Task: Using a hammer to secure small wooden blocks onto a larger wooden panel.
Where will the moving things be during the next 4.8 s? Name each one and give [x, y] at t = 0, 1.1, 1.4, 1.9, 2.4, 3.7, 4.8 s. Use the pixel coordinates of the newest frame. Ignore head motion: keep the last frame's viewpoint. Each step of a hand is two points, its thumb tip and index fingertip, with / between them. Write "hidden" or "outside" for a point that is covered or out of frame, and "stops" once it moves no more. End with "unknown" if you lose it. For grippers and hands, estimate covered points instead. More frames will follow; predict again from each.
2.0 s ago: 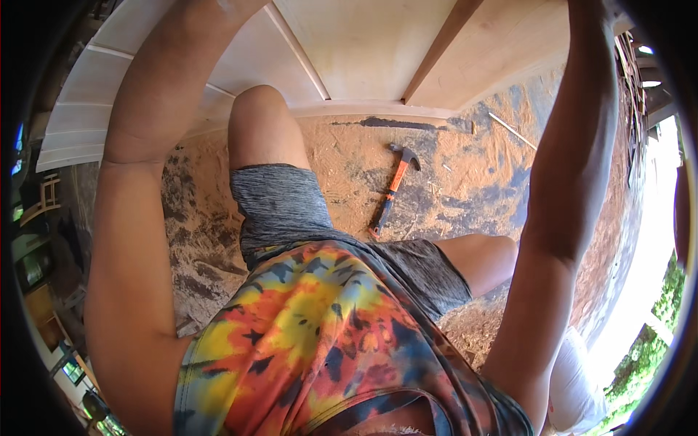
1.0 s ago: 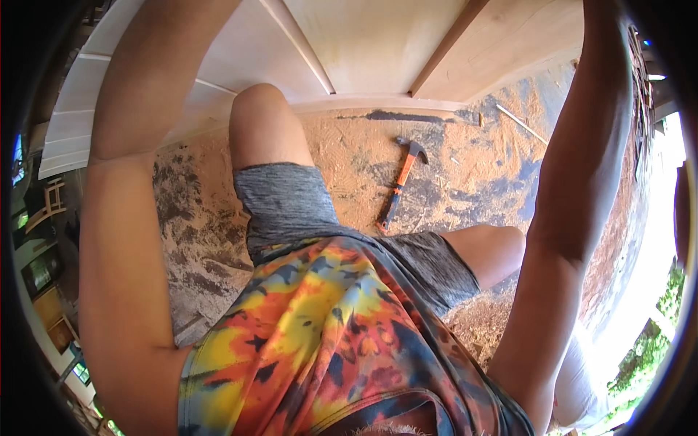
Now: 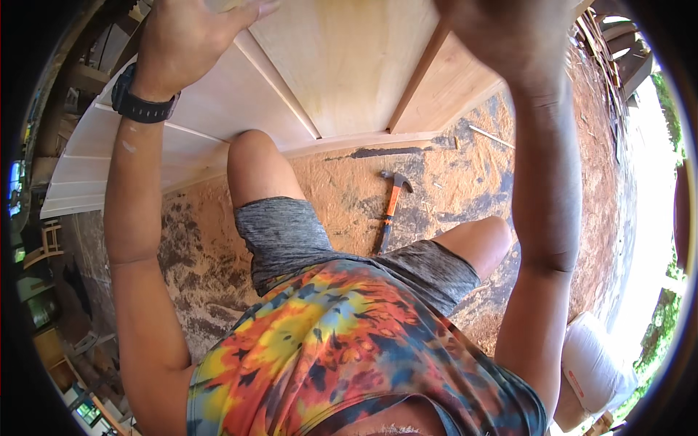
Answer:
small wooden block: [393, 121] [433, 101] [428, 94] [413, 99] [422, 106] [411, 106] [406, 112]
left hand: outside [493, 29]/outside [487, 23]/outside [486, 25]/outside outside [339, 6]/outside [315, 5]/outside
right hand: outside [420, 115]/[429, 106] [419, 105]/[426, 117] [409, 112]/[418, 119] [405, 115]/[406, 120] [393, 116]/[399, 121] [398, 121]/[401, 132]

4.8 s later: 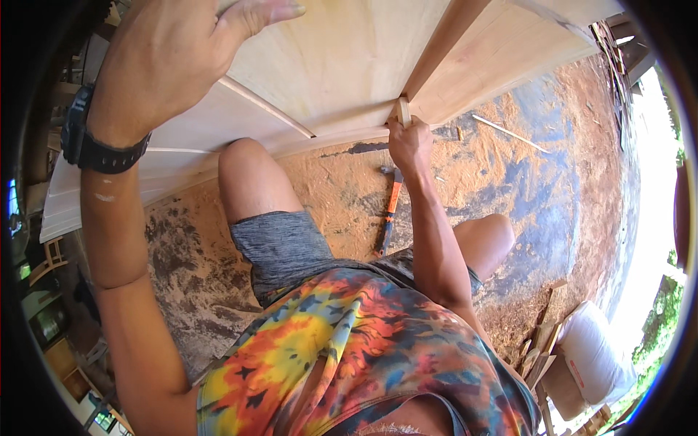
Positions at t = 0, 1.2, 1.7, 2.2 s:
left hand: [279, 6]/outside [193, 49]/[180, 27] [179, 43]/[173, 13] [178, 30]/[176, 4]
right hand: [394, 119]/[398, 130] [433, 168]/[436, 161] [215, 57]/outside [230, 45]/outside

